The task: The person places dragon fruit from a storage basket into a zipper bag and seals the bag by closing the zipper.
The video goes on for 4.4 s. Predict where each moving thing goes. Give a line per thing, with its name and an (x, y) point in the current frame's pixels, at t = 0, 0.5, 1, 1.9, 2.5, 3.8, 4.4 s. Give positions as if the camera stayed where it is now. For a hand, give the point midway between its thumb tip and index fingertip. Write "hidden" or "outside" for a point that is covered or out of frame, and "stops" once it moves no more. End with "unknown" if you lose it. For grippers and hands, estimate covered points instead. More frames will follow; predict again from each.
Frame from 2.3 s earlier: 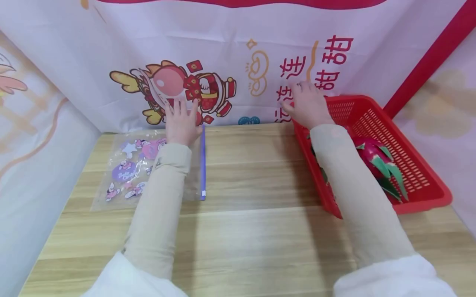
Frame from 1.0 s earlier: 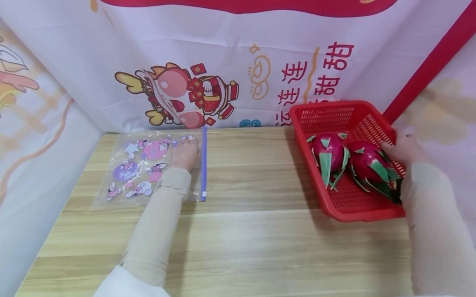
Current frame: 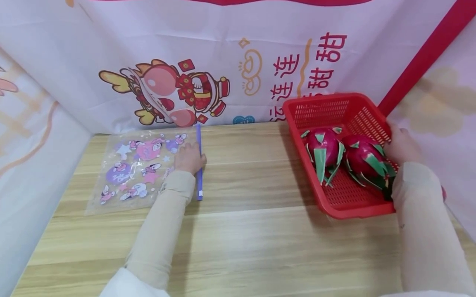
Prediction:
clear cartoon-printed zipper bag: (144, 169) (143, 169) (144, 168) (152, 164) (165, 160) (193, 154) (202, 151)
left hand: (197, 152) (196, 146) (195, 153) (195, 141) (209, 143) (233, 142) (245, 149)

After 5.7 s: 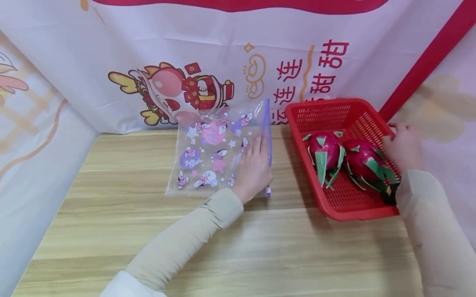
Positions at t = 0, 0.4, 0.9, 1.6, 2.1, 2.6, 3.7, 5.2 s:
clear cartoon-printed zipper bag: (220, 151) (223, 152) (225, 152) (225, 149) (226, 150) (228, 150) (231, 147) (231, 146)
left hand: (262, 151) (266, 153) (268, 157) (267, 159) (266, 155) (265, 157) (268, 160) (266, 155)
right hand: (379, 129) (364, 135) (366, 141) (372, 158) (367, 162) (366, 167) (358, 155) (361, 156)

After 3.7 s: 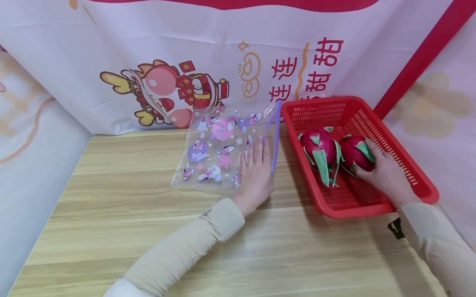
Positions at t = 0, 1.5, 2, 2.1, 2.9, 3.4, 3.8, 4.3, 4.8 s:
pink dragon fruit with green leaves: (357, 155) (359, 153) (369, 143) (370, 139) (332, 129) (302, 136) (291, 141) (289, 144) (282, 143)
left hand: (265, 159) (262, 154) (262, 154) (261, 154) (261, 155) (262, 154) (263, 152) (264, 150) (260, 149)
right hand: (354, 152) (356, 153) (368, 147) (371, 144) (335, 140) (310, 145) (297, 148) (290, 153) (282, 149)

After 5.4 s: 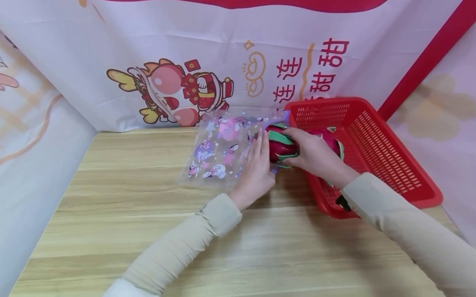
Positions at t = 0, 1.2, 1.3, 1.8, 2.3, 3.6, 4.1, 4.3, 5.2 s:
pink dragon fruit with green leaves: (278, 146) (270, 151) (270, 151) (269, 145) (266, 142) (264, 142) (263, 141) (264, 141) (248, 136)
left hand: (266, 151) (258, 152) (258, 151) (256, 143) (258, 136) (259, 132) (258, 132) (259, 132) (261, 134)
right hand: (278, 148) (271, 150) (271, 150) (271, 145) (270, 142) (268, 141) (275, 142) stops

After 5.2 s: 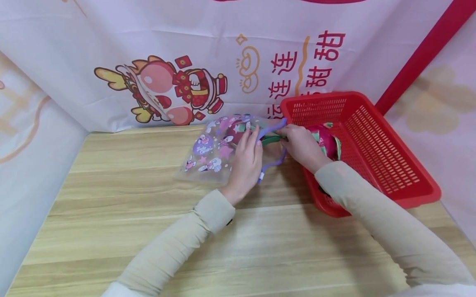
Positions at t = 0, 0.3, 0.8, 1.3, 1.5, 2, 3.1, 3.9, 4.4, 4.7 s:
pink dragon fruit with green leaves: (242, 134) (241, 134) (238, 136) (231, 137) stops
right hand: (272, 138) (272, 138) (269, 146) (290, 144) (307, 142) (327, 146) (317, 156) (327, 148) (325, 140) (335, 138)

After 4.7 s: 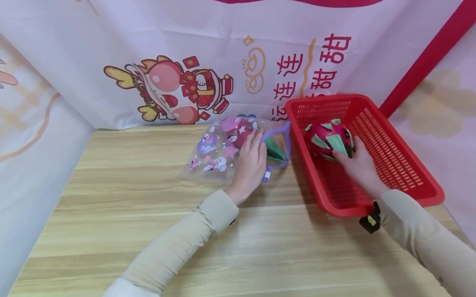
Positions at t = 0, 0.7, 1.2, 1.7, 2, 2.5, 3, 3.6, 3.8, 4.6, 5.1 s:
clear cartoon-printed zipper bag: (229, 149) (229, 150) (229, 150) (229, 150) (228, 148) (224, 147) (224, 147) (222, 144) (221, 144) (222, 144) (216, 141)
pink dragon fruit with green leaves: (329, 139) (341, 137) (341, 137) (343, 128) (338, 115) (318, 120) (307, 137) (291, 144) (286, 144) (280, 153) (269, 146)
right hand: (340, 140) (351, 137) (352, 139) (358, 131) (357, 120) (342, 124) (337, 137) (314, 138) (305, 139) (298, 147) (281, 141)

